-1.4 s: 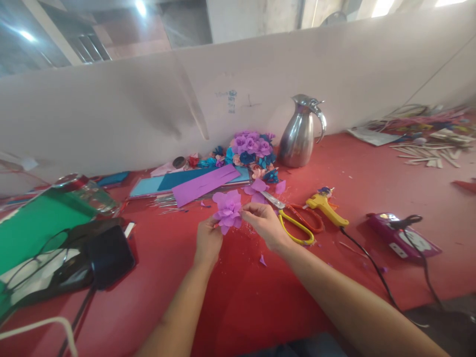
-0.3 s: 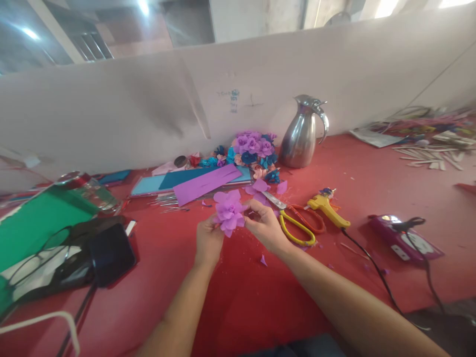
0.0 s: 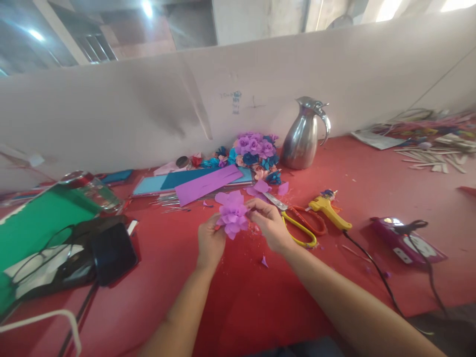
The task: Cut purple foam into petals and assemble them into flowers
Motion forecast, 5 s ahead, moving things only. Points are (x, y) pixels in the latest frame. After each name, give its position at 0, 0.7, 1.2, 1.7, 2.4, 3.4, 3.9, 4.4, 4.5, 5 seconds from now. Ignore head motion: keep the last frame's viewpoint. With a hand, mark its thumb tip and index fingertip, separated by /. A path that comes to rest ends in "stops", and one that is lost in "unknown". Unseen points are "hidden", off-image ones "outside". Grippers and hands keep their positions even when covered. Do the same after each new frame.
purple foam flower: (232, 213) (233, 211) (212, 214) (213, 219) (222, 215) (231, 126) (225, 134) (227, 138) (226, 141) (213, 141)
left hand: (231, 223)/(235, 216) (230, 222)/(234, 217) (228, 217)/(229, 211) (223, 219)/(229, 214) (222, 217)/(227, 210) (229, 222)/(241, 208) (230, 225)/(243, 210) (232, 225)/(245, 211) (230, 224)/(244, 212) (234, 222)/(231, 197)
right hand: (248, 214)/(245, 215) (254, 209)/(252, 207) (235, 222)/(233, 211) (242, 214)/(239, 212) (242, 211)/(240, 212) (240, 118)/(240, 121) (232, 125)/(232, 128) (233, 135)/(234, 132) (237, 134)/(236, 132) (235, 222)/(231, 225)

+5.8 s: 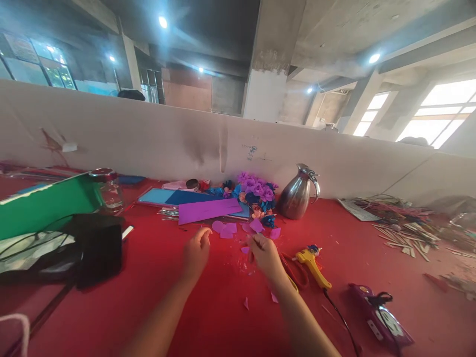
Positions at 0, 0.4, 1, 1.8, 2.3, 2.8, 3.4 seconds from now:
left hand: (207, 232)/(212, 235) (235, 249)/(244, 251) (229, 239)/(228, 247) (246, 256)/(247, 237) (238, 232)/(242, 234) unknown
right hand: (245, 237)/(241, 248) (243, 236)/(234, 245) (244, 236)/(237, 241) (267, 231)/(262, 230) (239, 263)/(234, 261) (291, 225)/(284, 224) (301, 242)/(302, 241)

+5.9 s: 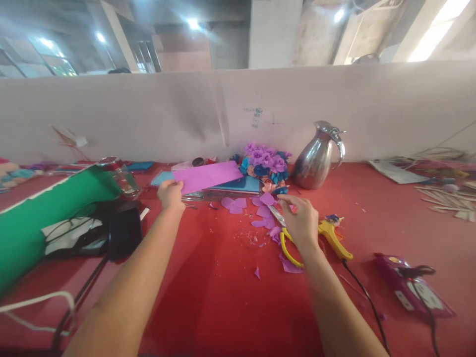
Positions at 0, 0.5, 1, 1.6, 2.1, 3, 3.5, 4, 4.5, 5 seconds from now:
bunch of purple foam petals: (234, 204) (234, 204) (234, 204) (234, 204) (230, 204) (232, 207) (233, 209) (213, 218) (218, 221) (219, 219)
right hand: (285, 201)/(280, 197) (287, 203)/(282, 201) (272, 198)/(271, 195) (238, 195)/(237, 196) (233, 204)/(231, 204) unknown

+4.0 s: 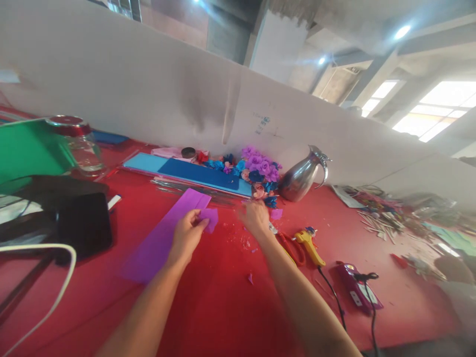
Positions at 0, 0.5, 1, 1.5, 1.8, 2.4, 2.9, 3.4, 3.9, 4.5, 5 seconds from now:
bunch of purple foam petals: (209, 218) (212, 222) (217, 221) (213, 223) (214, 223) (223, 222) (226, 218) (222, 223) (150, 197) (156, 201) (154, 201)
left hand: (209, 219)/(207, 214) (209, 223)/(209, 213) (218, 221)/(219, 222) (215, 224)/(212, 208) (217, 224)/(215, 213) (225, 221)/(222, 219) (225, 223)/(224, 218) (228, 229)/(225, 219) (150, 200)/(142, 187) (153, 207)/(152, 196) (147, 201)/(142, 191)
right hand: (238, 211)/(237, 211) (246, 211)/(245, 211) (225, 227)/(223, 228) (262, 218)/(259, 218) (263, 218)/(259, 219) (268, 211)/(267, 208) (239, 218)/(233, 217) (229, 228)/(225, 217) (190, 205)/(185, 204) (182, 195)/(180, 195) (189, 190)/(183, 189)

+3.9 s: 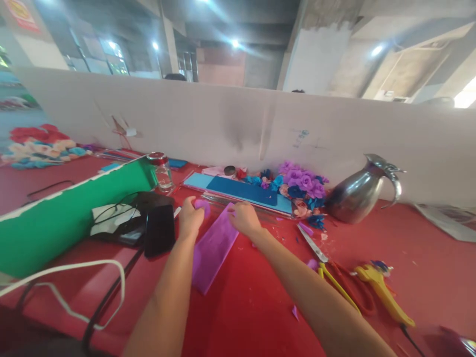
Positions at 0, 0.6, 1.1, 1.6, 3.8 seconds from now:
left hand: (202, 209)/(197, 198) (203, 215)/(203, 206) (200, 210)/(197, 202) (216, 232)/(213, 229) (216, 273)/(214, 277)
right hand: (232, 216)/(228, 215) (225, 206)/(224, 206) (232, 202)/(226, 201) (267, 270)/(254, 260) outside

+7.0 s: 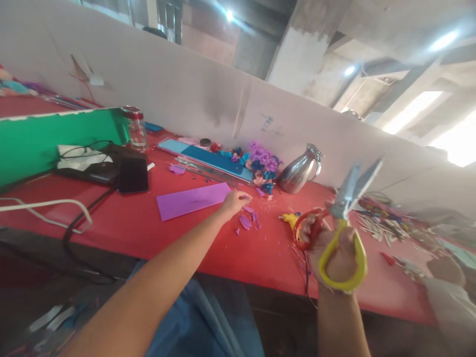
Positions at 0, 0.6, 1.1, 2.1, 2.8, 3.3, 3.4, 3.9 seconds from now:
scissors with yellow and red handles: (339, 226) (300, 270) (296, 269) hidden (223, 262) (204, 248) stops
small purple foam piece: hidden (246, 222) (246, 222) (167, 207) (162, 213) (164, 215) stops
left hand: (250, 202)/(251, 201) (242, 212)/(244, 217) (240, 225)/(247, 228) (166, 204)/(163, 204) (155, 215)/(162, 209) (165, 225)/(166, 215) (165, 224)/(165, 209) (166, 224)/(166, 214)
right hand: (345, 222)/(322, 209) (287, 265)/(281, 262) (292, 272)/(292, 254) unknown

